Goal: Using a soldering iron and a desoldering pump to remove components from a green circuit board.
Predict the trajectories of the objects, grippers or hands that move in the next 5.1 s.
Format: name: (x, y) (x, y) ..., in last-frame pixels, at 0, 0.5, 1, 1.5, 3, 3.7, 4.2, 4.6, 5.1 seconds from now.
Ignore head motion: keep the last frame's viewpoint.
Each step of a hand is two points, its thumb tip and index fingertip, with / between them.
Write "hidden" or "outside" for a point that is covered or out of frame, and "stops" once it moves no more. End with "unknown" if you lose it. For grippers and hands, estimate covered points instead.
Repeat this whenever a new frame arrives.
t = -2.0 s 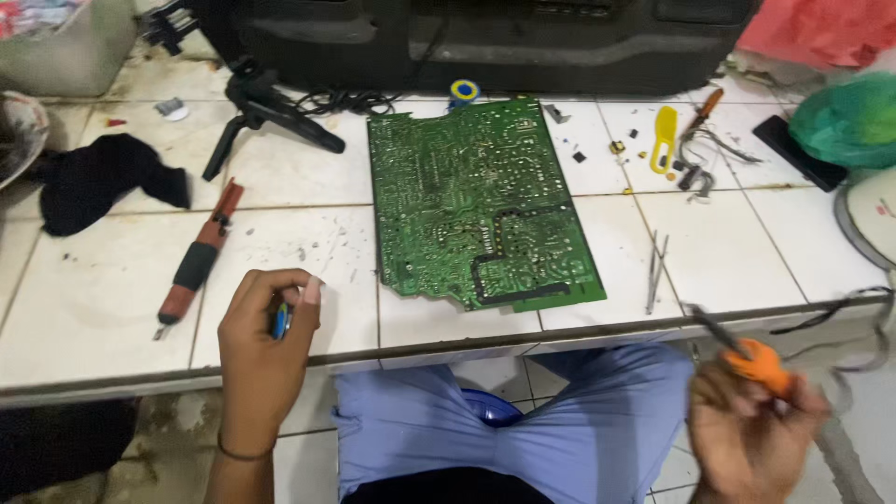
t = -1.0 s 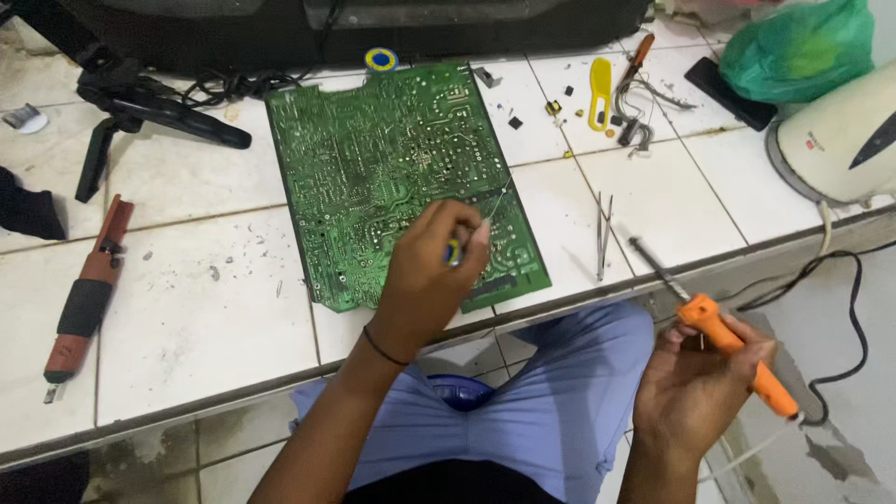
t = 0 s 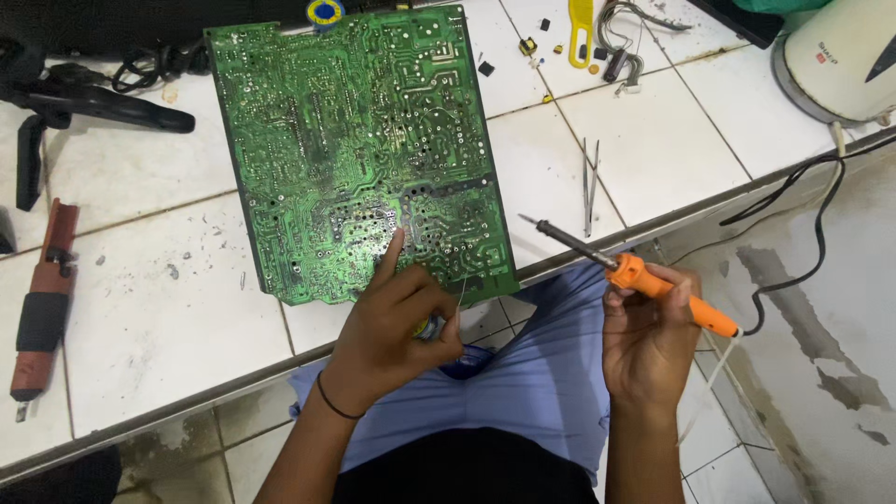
orange soldering iron: (634, 274) (598, 270) (590, 260) (587, 229) (584, 218) (584, 215) (597, 238) (592, 259) (588, 265)
small blue and yellow solder wire spool: (427, 328) (434, 320) (435, 321) (436, 317) (438, 311) (444, 303) (436, 305) stops
left hand: (454, 307)/(447, 321) (460, 302)/(451, 310) (459, 300)/(450, 308) (457, 299)/(453, 305) (459, 290)/(454, 298) (467, 280)/(461, 282) stops
right hand: (684, 283)/(655, 279) (619, 270)/(612, 272) (615, 251)/(611, 264) (608, 212)/(608, 227) (605, 197)/(611, 213) (604, 195)/(606, 212) (619, 217)/(616, 233) (611, 252)/(611, 251) (606, 257)/(611, 255)

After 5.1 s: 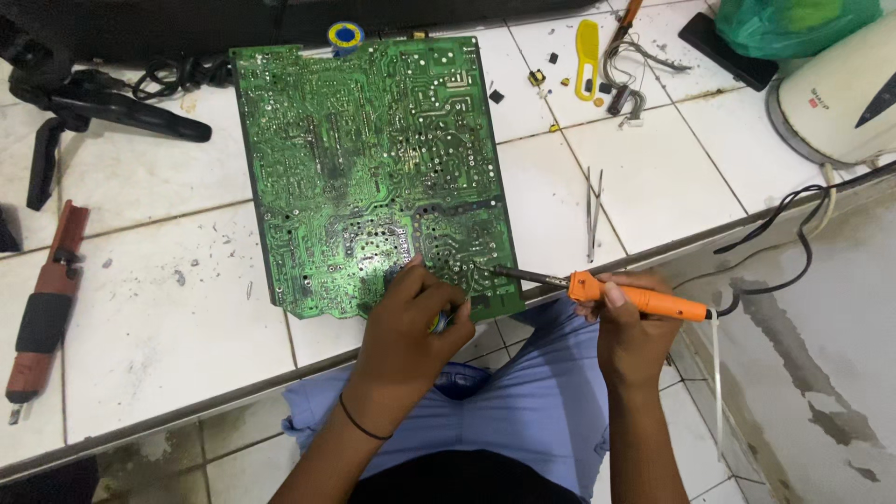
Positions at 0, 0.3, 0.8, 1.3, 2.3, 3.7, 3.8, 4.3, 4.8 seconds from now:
orange soldering iron: (589, 288) (598, 285) (592, 277) (589, 274) (587, 268) (576, 313) (575, 312) (564, 320) (563, 320)
left hand: (468, 301)/(465, 299) (472, 297)/(467, 299) (472, 296)/(467, 301) (472, 295)/(469, 302) (469, 289)/(467, 298) (455, 310)/(453, 307) stops
right hand: (608, 282)/(613, 280) (618, 280)/(617, 278) (612, 265)/(608, 272) (612, 261)/(609, 268) (609, 254)/(606, 268) (601, 311)/(594, 321) (599, 312)/(597, 322) (589, 323)/(588, 326) (589, 323)/(587, 323)

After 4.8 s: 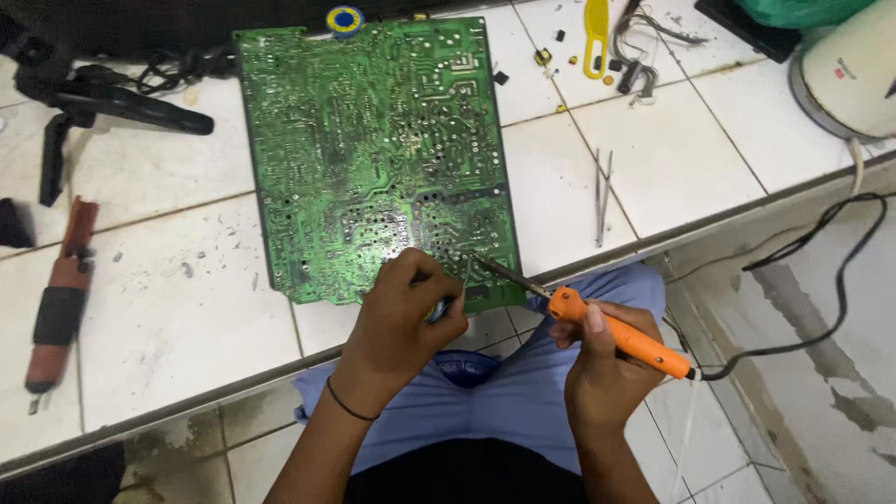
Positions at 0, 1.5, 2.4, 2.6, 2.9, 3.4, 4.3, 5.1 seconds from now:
orange soldering iron: (570, 307) (570, 310) (572, 309) (570, 309) (569, 311) (570, 310) (567, 264) (507, 267)
small blue and yellow solder wire spool: (437, 309) (438, 306) (442, 299) (443, 297) (445, 295) (447, 292) (399, 306) (416, 325)
left hand: (463, 299)/(460, 298) (464, 295)/(461, 292) (459, 285)/(459, 289) (457, 282)/(455, 287) (458, 282)/(457, 290) (460, 278)/(457, 285) (445, 287)/(437, 280) (455, 318)/(447, 312)
right hand: (596, 310)/(594, 310) (595, 308)/(595, 333) (596, 303)/(598, 331) (597, 305)/(595, 333) (595, 308)/(595, 334) (597, 306)/(599, 332) (534, 315)/(555, 311) (473, 311)/(504, 320)

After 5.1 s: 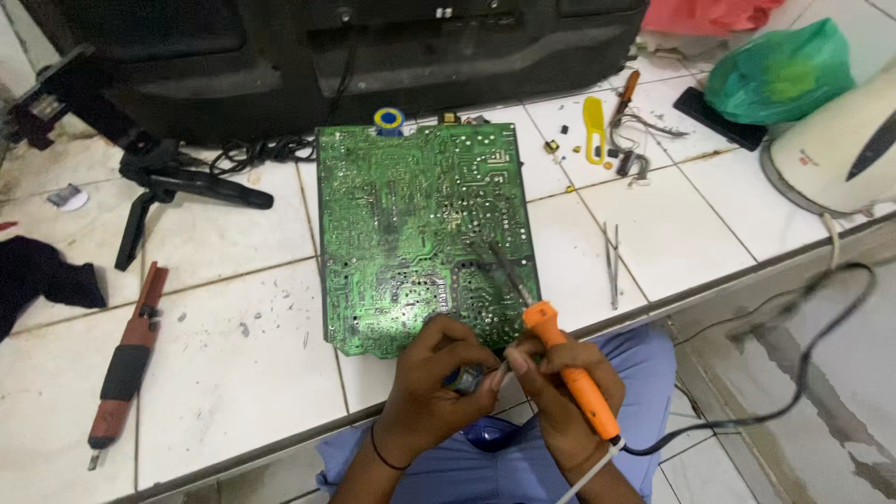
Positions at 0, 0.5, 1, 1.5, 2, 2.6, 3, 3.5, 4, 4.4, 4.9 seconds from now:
orange soldering iron: (545, 325) (584, 302) (628, 294) (691, 350) (638, 345) (596, 336) (625, 356) (627, 373) (592, 373) stops
small blue and yellow solder wire spool: (465, 378) (449, 370) (452, 375) (434, 366) (500, 388) (466, 362) (450, 366) (449, 379) (458, 371) stops
left hand: (500, 371)/(493, 365) (486, 360)/(467, 356) (491, 365)/(488, 366) (450, 342)/(449, 341) (518, 367)/(517, 369) (491, 339)/(484, 334) (481, 349)/(476, 338) (478, 369)/(469, 379) (483, 359)/(471, 373) stops
right hand: (516, 365)/(545, 372) (550, 337)/(583, 355) (585, 317)/(623, 344) (709, 392)/(725, 363) (607, 379)/(617, 377) (571, 368)/(577, 359) (606, 388)/(625, 364) (660, 396)/(655, 380) (618, 386)/(620, 380) stops

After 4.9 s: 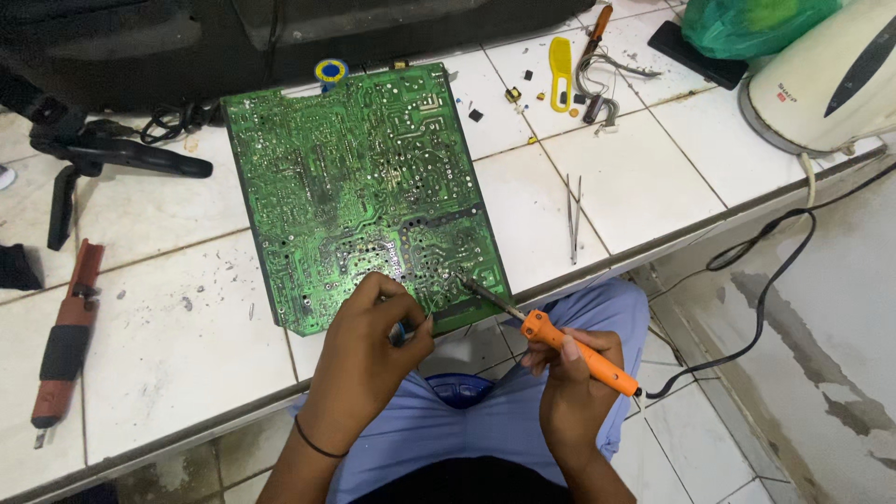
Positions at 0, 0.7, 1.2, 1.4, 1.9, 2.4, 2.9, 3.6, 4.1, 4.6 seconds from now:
small blue and yellow solder wire spool: (400, 332) (394, 331) (392, 326) (395, 324) (400, 319) (406, 311) (412, 310) (413, 307) (415, 302) (421, 304)
left hand: (429, 325)/(420, 336) (424, 325)/(420, 327) (425, 321)/(418, 325) (426, 322)/(422, 322) (430, 318)/(429, 322) (433, 316)/(427, 318) (435, 310)/(433, 311) (436, 306)/(432, 314) (437, 301)/(434, 312) (443, 298)/(436, 308)

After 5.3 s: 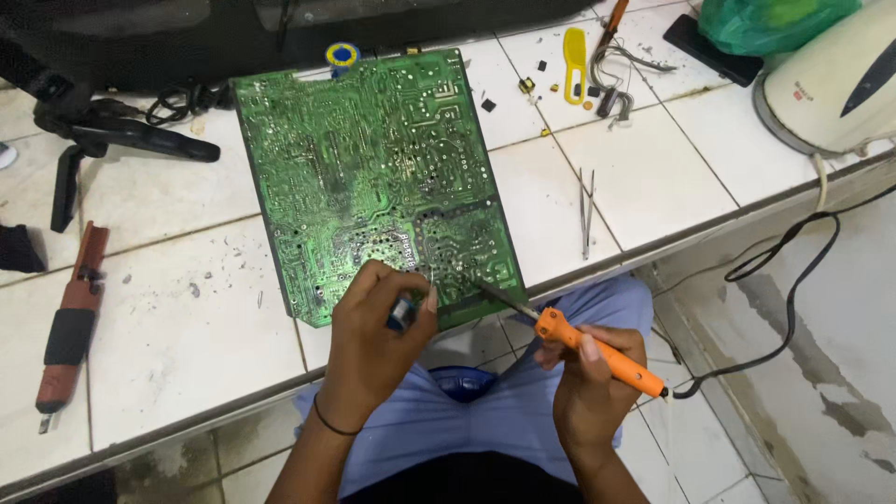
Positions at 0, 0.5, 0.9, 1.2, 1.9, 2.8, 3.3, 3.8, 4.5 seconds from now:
orange soldering iron: (557, 328) (582, 293) (564, 339) (540, 350) (523, 349) (555, 342) (559, 316) (541, 275) (505, 262)
left hand: (432, 298)/(433, 293) (437, 310)/(438, 299) (431, 303)/(431, 298) (432, 304)/(428, 299) (434, 305)/(434, 299) (442, 303)/(426, 315) (442, 286)/(432, 295) (442, 311)/(439, 308) (446, 319)/(443, 296)
right hand: (586, 339)/(586, 333) (603, 331)/(610, 296) (588, 359)/(588, 344) (562, 374)/(561, 359) (525, 379)/(533, 358) (581, 360)/(577, 345) (594, 316)/(579, 320) (523, 326)/(542, 306) (466, 294)/(500, 301)

